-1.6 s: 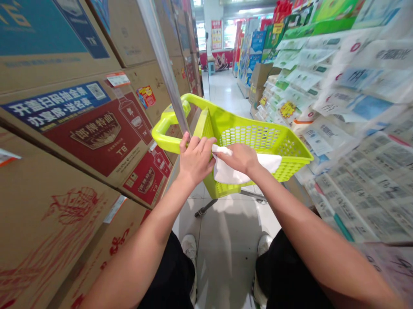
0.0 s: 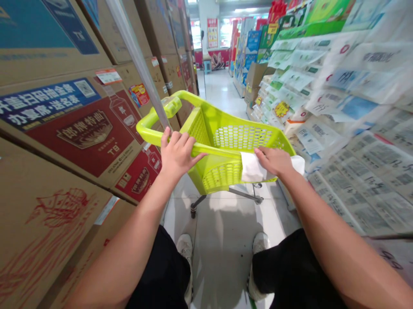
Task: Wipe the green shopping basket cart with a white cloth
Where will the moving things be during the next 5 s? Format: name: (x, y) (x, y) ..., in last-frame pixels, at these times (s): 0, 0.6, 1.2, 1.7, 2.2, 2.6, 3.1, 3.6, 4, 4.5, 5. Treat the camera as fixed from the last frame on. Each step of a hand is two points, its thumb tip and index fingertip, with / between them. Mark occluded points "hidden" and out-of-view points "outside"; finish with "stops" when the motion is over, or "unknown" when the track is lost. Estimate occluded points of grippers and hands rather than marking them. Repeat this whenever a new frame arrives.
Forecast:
green shopping basket cart: (223, 144) (224, 142) (220, 138) (219, 141) (222, 138) (218, 140) (218, 140) (215, 140) (216, 139) (216, 137) (212, 139)
white cloth: (268, 167) (240, 165) (242, 157) (251, 163) (236, 161) (258, 162) (250, 161) (246, 158) (261, 154) (224, 157) (250, 158)
left hand: (207, 153)/(196, 147) (204, 151)/(194, 145) (203, 149)/(192, 143) (201, 150)/(192, 144) (207, 149)/(198, 143) (201, 148)/(192, 141) stops
right hand: (255, 150)/(258, 153) (224, 156)/(225, 151) (240, 143)/(238, 139) (235, 157)/(242, 155) (219, 151)/(225, 151) (249, 151)/(252, 155) (238, 148)/(240, 153) (239, 146)/(242, 150) (263, 144)/(263, 149) (209, 142)/(211, 148) (238, 145)/(245, 150)

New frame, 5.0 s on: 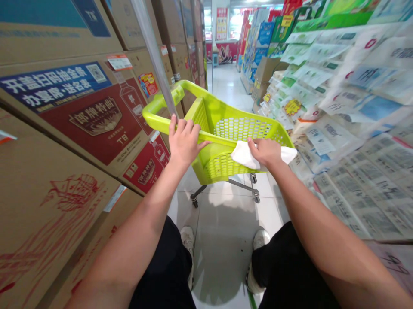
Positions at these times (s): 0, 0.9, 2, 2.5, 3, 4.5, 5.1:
green shopping basket cart: (223, 134) (221, 135) (213, 137) (211, 135) (216, 140) (234, 138) (232, 138)
white cloth: (260, 155) (261, 158) (248, 169) (226, 173) (211, 184) (229, 189) (228, 187)
left hand: (211, 140)/(202, 134) (209, 143)/(200, 134) (190, 128)/(170, 111) (207, 146)/(182, 135) (190, 139)/(177, 123) (206, 152)/(211, 140) (205, 148)/(205, 138)
right hand: (249, 141)/(254, 146) (253, 140)/(258, 149) (249, 169)/(252, 165) (229, 180)/(236, 174) (226, 189)/(230, 185) (209, 190)/(215, 186) (209, 189)/(218, 184)

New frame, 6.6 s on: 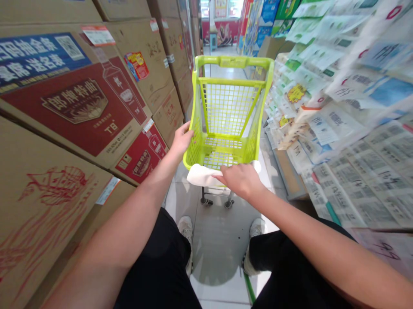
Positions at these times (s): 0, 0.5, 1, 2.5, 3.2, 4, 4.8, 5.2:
green shopping basket cart: (227, 124) (230, 124) (227, 126) (226, 129) (227, 130) (236, 122) (246, 125) (251, 124)
white cloth: (219, 177) (218, 176) (214, 183) (259, 159) (249, 167) (217, 154) (222, 147) (241, 146)
left hand: (195, 133)/(197, 122) (199, 138)/(201, 124) (189, 131)/(192, 120) (252, 194)/(248, 174) (244, 197)/(221, 188) (165, 139)/(169, 139) (190, 151)/(184, 149) (191, 162)/(186, 155)
right hand: (215, 176)/(227, 176) (204, 178)/(215, 175) (215, 181)/(225, 173) (270, 120)/(271, 117) (240, 155)/(252, 162) (219, 153)/(220, 146) (199, 146)/(210, 145) (227, 142)/(239, 143)

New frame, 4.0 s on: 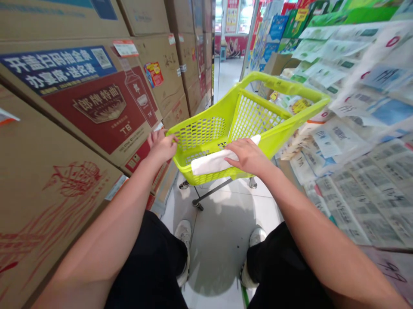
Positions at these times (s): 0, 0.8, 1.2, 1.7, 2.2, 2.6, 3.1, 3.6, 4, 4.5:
green shopping basket cart: (242, 130) (252, 134) (256, 133) (263, 133) (253, 128) stops
white cloth: (223, 160) (228, 153) (247, 153) (242, 156) (268, 143) (248, 152) (267, 144) (257, 148) (295, 141) (271, 144)
left hand: (174, 142)/(177, 143) (197, 155)/(191, 153) (197, 165)/(193, 158) (210, 163)/(205, 153) (200, 161)/(195, 154) (199, 161)/(199, 155) (195, 158)/(194, 152) (198, 158)/(198, 152) (192, 156)/(194, 149) unknown
right hand: (225, 159)/(226, 151) (207, 151)/(217, 150) (233, 148)/(244, 150) (209, 159)/(214, 155) (237, 147)/(244, 146) (216, 152)/(226, 151) (234, 146)/(253, 144) (227, 151)/(237, 145) (269, 130)/(274, 133) (246, 144)/(251, 140)

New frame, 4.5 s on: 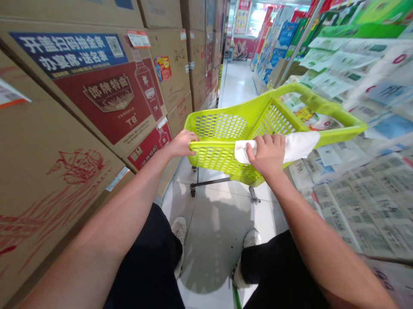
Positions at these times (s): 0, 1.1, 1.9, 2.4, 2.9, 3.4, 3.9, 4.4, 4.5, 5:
green shopping basket cart: (259, 133) (254, 132) (264, 133) (261, 133) (263, 132) (263, 133) (265, 133) (267, 134) (267, 135) (273, 139)
white cloth: (276, 148) (276, 143) (239, 154) (269, 147) (242, 154) (245, 153) (246, 154) (269, 154) (271, 154) (257, 159)
right hand: (251, 146)/(255, 143) (251, 143)/(255, 139) (220, 149)/(229, 149) (247, 145)/(255, 143) (220, 151)/(232, 151) (229, 150)/(233, 149) (224, 152)/(234, 152) (245, 149)/(251, 149) (247, 149)/(253, 149) (229, 154)/(235, 154)

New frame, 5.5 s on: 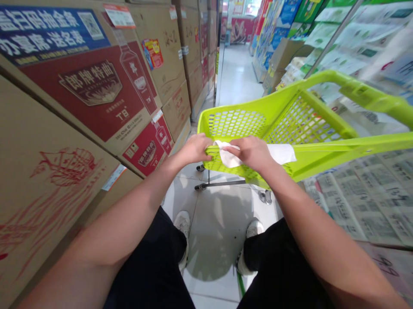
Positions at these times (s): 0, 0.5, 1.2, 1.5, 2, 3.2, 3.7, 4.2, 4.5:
green shopping basket cart: (284, 133) (283, 131) (280, 130) (281, 128) (276, 128) (268, 127) stops
white cloth: (257, 154) (270, 153) (243, 154) (266, 151) (313, 148) (252, 146) (234, 151) (235, 152) (241, 151)
left hand: (209, 156)/(210, 152) (207, 155)/(207, 151) (205, 157)/(204, 152) (202, 152)/(199, 149) (198, 147)/(194, 144) (195, 148)/(196, 141) (216, 151)/(212, 143) unknown
right hand: (224, 148)/(231, 150) (233, 147)/(239, 149) (213, 147)/(220, 150) (234, 144)/(239, 146) (274, 141)/(276, 139) (247, 143)/(253, 140) (228, 147)/(240, 145) (245, 147)/(255, 142) (221, 152)/(225, 145)

